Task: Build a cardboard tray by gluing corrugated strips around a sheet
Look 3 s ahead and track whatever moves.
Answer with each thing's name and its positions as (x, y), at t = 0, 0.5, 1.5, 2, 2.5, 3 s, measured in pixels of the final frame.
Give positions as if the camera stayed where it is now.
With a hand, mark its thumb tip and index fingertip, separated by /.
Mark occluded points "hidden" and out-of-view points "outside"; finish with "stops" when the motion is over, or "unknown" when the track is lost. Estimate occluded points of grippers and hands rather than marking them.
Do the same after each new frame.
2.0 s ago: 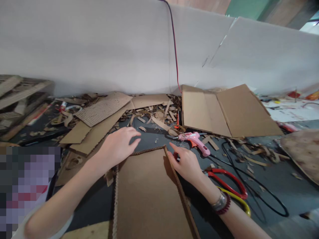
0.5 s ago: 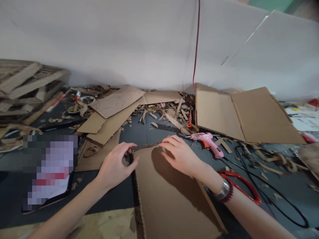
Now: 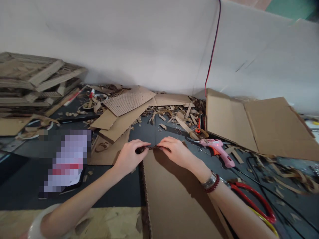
cardboard tray with corrugated rim: (180, 196) (181, 196) (183, 193) (181, 193) (180, 194) (176, 191)
right hand: (161, 148)/(156, 148) (160, 147)/(156, 149) (167, 146)/(163, 148) (166, 147)/(164, 151) (168, 145)/(164, 146) (168, 146)/(164, 148)

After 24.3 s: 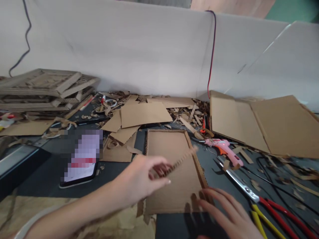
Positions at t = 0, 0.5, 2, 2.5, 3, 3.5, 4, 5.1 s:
cardboard tray with corrugated rim: (172, 158) (171, 147) stops
narrow corrugated cardboard strip: (172, 167) (154, 151) (151, 148) (152, 149) (153, 149) (151, 148) (147, 149) (162, 159)
left hand: (169, 183)/(170, 176) (162, 150)/(152, 149) (163, 161)/(157, 161) (163, 162)/(158, 161) (163, 164)/(158, 161) (163, 163)/(158, 162) (163, 164)/(160, 169) (162, 182)/(160, 188)

